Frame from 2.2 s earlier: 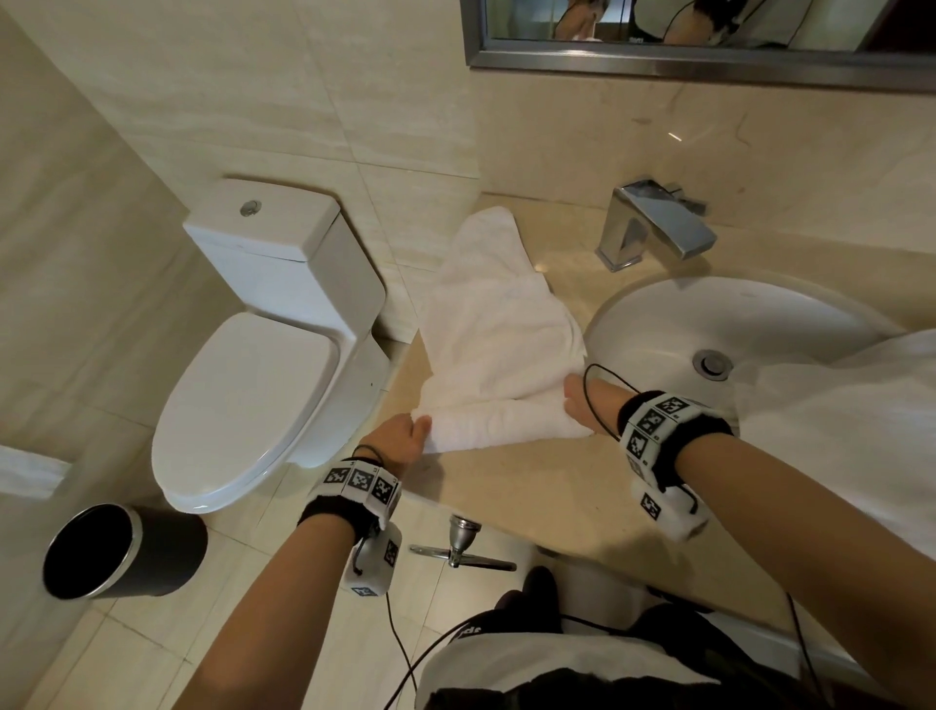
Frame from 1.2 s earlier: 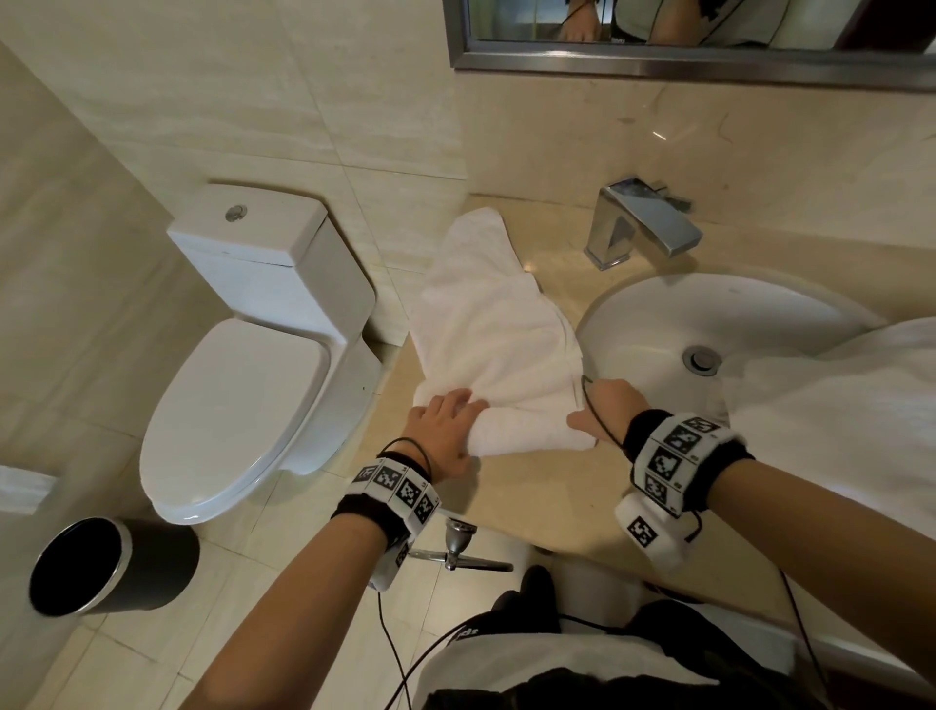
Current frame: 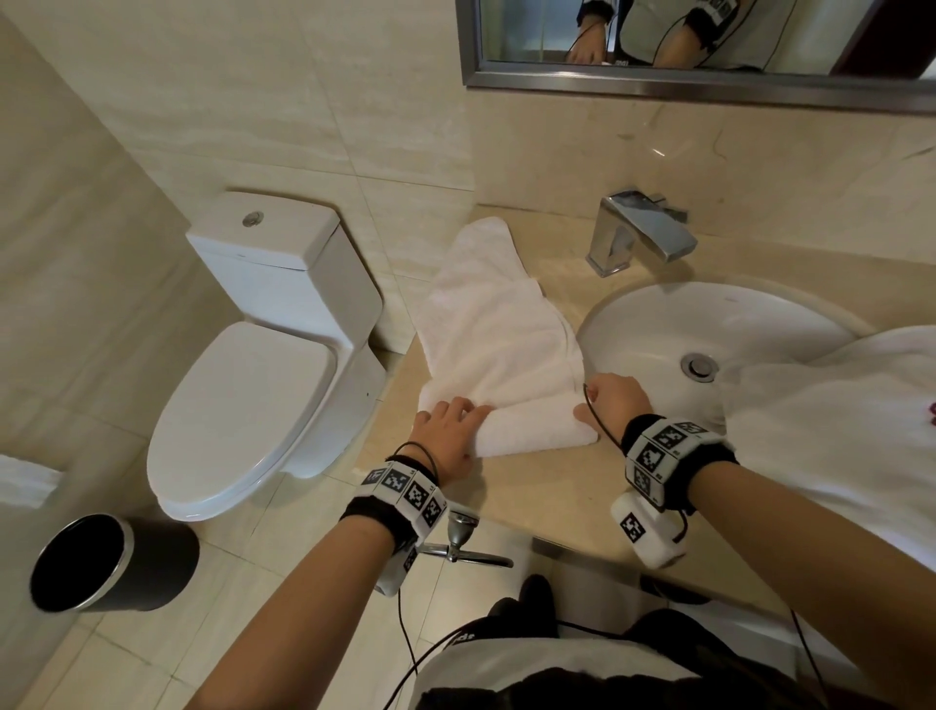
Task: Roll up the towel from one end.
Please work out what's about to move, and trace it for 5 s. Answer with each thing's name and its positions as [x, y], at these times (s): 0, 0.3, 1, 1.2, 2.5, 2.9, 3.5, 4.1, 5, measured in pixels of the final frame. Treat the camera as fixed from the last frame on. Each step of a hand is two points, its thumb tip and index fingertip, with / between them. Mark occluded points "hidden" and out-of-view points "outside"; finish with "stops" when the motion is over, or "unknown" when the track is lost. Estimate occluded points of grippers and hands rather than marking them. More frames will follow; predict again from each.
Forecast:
white hand towel: [497, 360] [500, 360] [500, 364] [502, 375] [495, 368] [496, 364] [491, 369] [480, 369] [488, 373]
left hand: [472, 453]/[490, 401] [480, 451]/[493, 401] [471, 468]/[469, 421] [483, 497]/[479, 452] [453, 452]/[446, 436] [456, 458]/[444, 423] [453, 436]/[441, 440] [457, 457]/[443, 432] [457, 460]/[437, 436]
right hand: [584, 407]/[596, 407] [590, 411]/[600, 408] [564, 446]/[559, 429] [575, 454]/[575, 439] [584, 460]/[569, 422] [580, 426]/[568, 414] [573, 395]/[580, 391] [544, 387]/[558, 370] [580, 437]/[567, 418]

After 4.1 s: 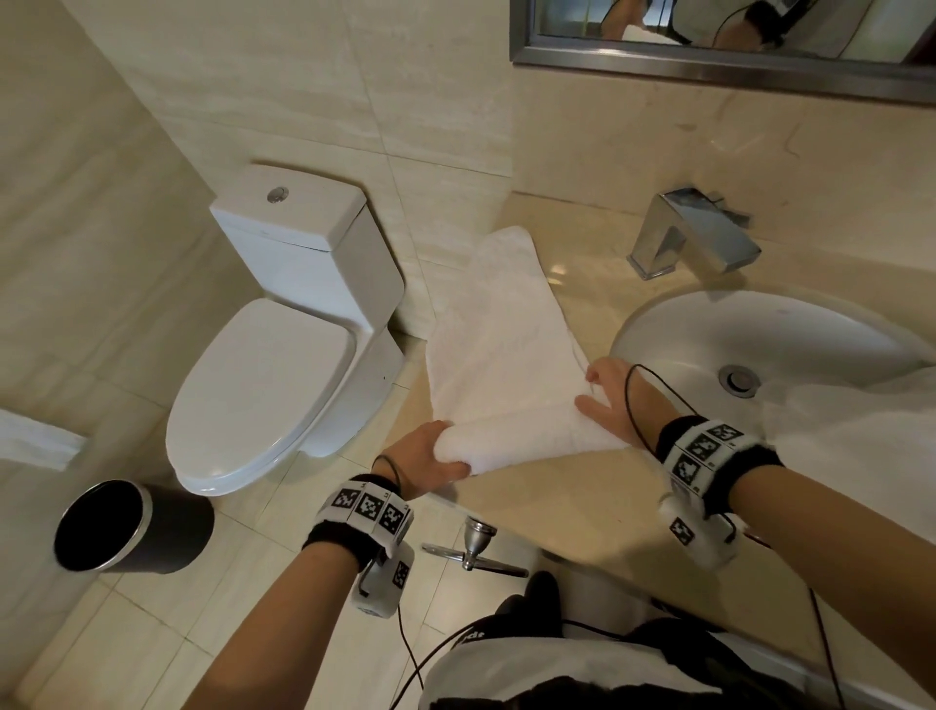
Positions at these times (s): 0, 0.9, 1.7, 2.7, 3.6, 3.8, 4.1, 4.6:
white hand towel: [509, 375] [518, 379] [520, 376] [521, 387] [521, 383] [531, 382] [533, 380] [535, 390]
left hand: [482, 469]/[466, 437] [480, 471]/[459, 440] [461, 410]/[445, 424] [482, 495]/[490, 441] [507, 465]/[499, 417] [522, 481]/[521, 427] [540, 478]/[518, 435] [471, 462]/[475, 457]
right hand: [577, 398]/[591, 380] [612, 456]/[597, 431] [606, 415]/[607, 390] [561, 469]/[538, 435] [573, 464]/[551, 418] [644, 382]/[641, 383] [641, 429]/[667, 436] [654, 426]/[664, 420]

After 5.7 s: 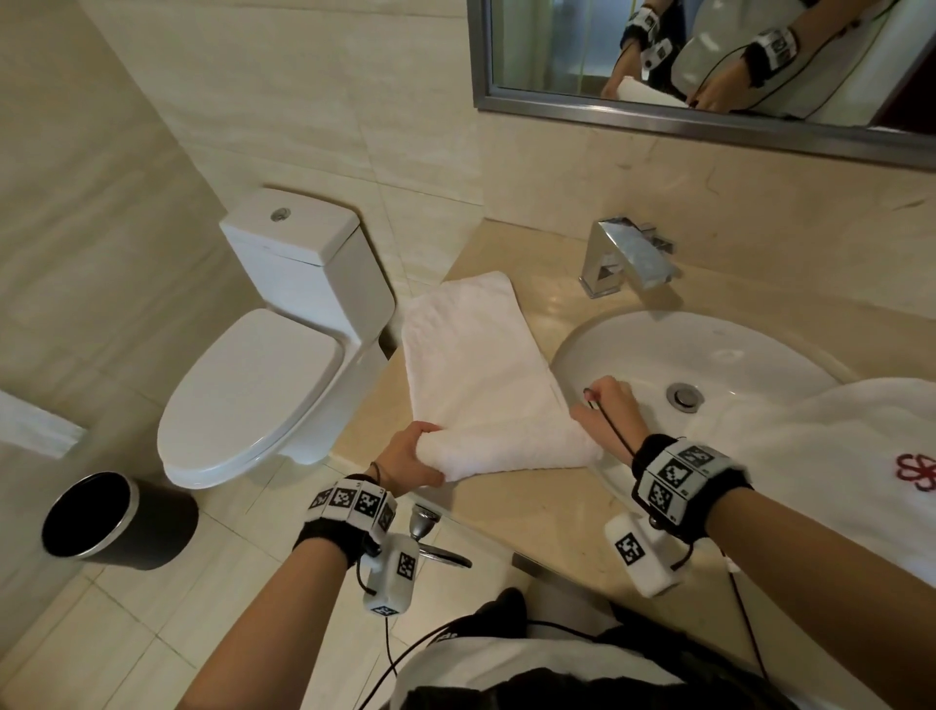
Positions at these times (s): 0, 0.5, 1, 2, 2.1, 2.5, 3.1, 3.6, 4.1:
left hand: [448, 485]/[438, 436] [438, 494]/[430, 467] [429, 486]/[417, 443] [442, 465]/[433, 412] [444, 459]/[429, 409] [445, 437]/[419, 407] [436, 434]/[411, 409] [425, 400]/[422, 409] [413, 400]/[431, 404]
right hand: [577, 408]/[586, 414] [571, 461]/[548, 445] [571, 451]/[542, 425] [523, 434]/[511, 414] [521, 430]/[508, 414] [518, 412]/[511, 390] [545, 455]/[522, 397] [570, 406]/[596, 389] [577, 404]/[584, 410]

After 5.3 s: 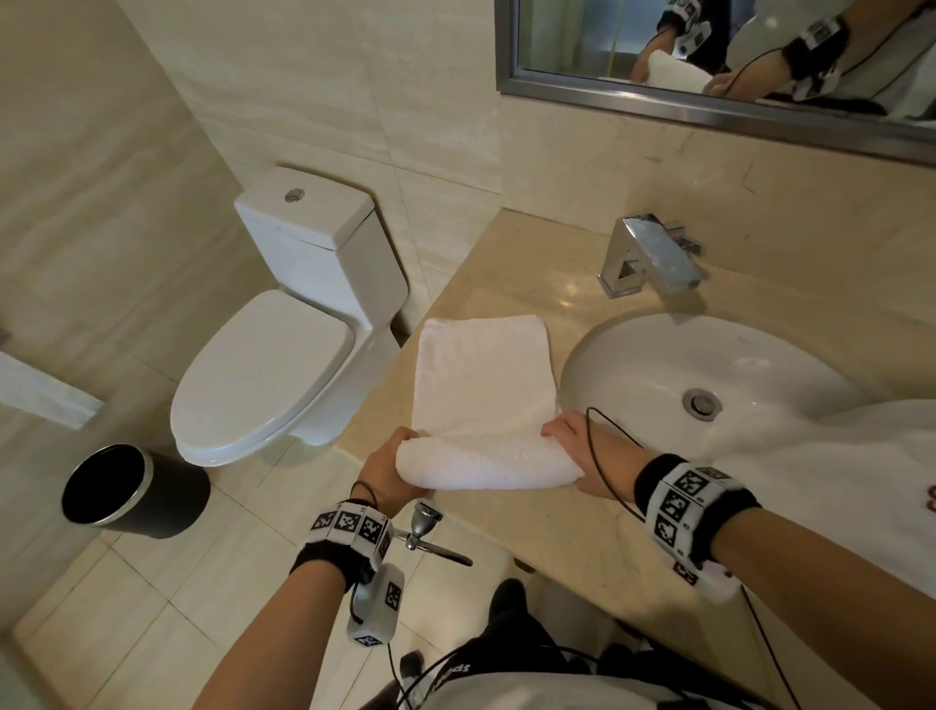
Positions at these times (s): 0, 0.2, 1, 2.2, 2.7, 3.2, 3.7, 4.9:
white hand towel: [486, 413] [483, 415] [481, 400] [478, 386] [481, 391] [483, 388] [487, 387] [487, 405]
left hand: [433, 484]/[418, 441] [428, 484]/[416, 442] [433, 417]/[422, 435] [427, 394]/[416, 425] [428, 398]/[415, 426] [435, 399]/[425, 424] [431, 398]/[422, 423] [428, 456]/[434, 404]
right hand: [575, 472]/[542, 427] [573, 464]/[532, 431] [573, 401]/[577, 384] [553, 406]/[573, 401] [554, 438]/[547, 429] [562, 421]/[562, 412] [582, 420]/[583, 427] [557, 442]/[533, 403]

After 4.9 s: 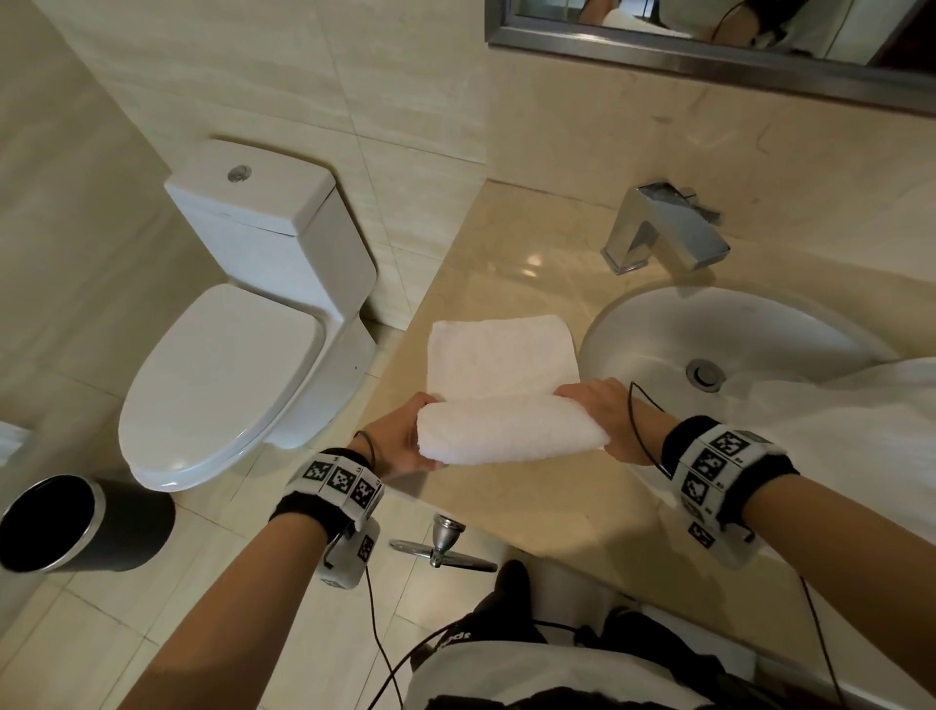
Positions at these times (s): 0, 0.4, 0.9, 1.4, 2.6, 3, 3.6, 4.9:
white hand towel: [506, 401] [509, 360] [504, 377] [515, 450] [488, 414] [502, 409] [506, 401] [479, 417]
left hand: [449, 463]/[446, 404] [455, 401]/[433, 352] [428, 411]/[422, 367] [429, 504]/[455, 410] [443, 458]/[476, 396] [450, 443]/[476, 420] [449, 401]/[438, 395] [369, 422]/[371, 366]
right hand: [585, 434]/[554, 394] [606, 373]/[583, 334] [598, 384]/[575, 355] [590, 440]/[599, 448] [549, 404]/[548, 416] [587, 402]/[591, 401] [641, 353]/[619, 352] [613, 415]/[609, 417]

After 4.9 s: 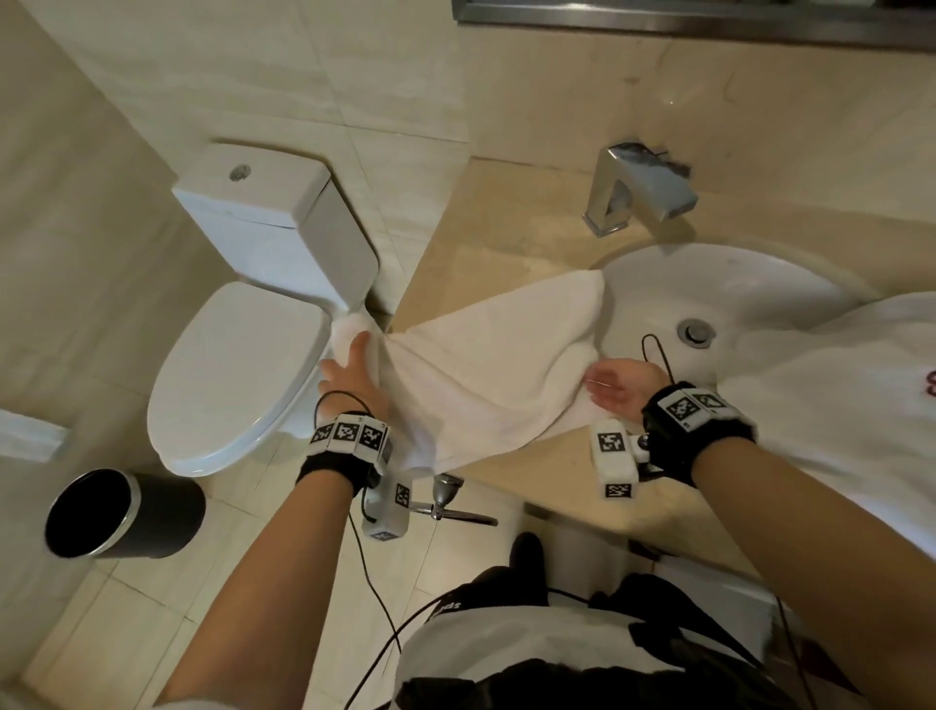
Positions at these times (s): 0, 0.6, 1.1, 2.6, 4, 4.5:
white hand towel: [468, 378] [447, 371] [445, 370] [452, 378] outside [463, 30]
left hand: [365, 387]/[364, 335] [336, 375]/[340, 330] [330, 378]/[337, 332] [337, 367]/[331, 313] [365, 30]/[358, 45] [308, 40]/[292, 21]
right hand: [593, 367]/[589, 368] [522, 400]/[518, 360] [573, 366]/[540, 358] [515, 342]/[497, 344] outside outside

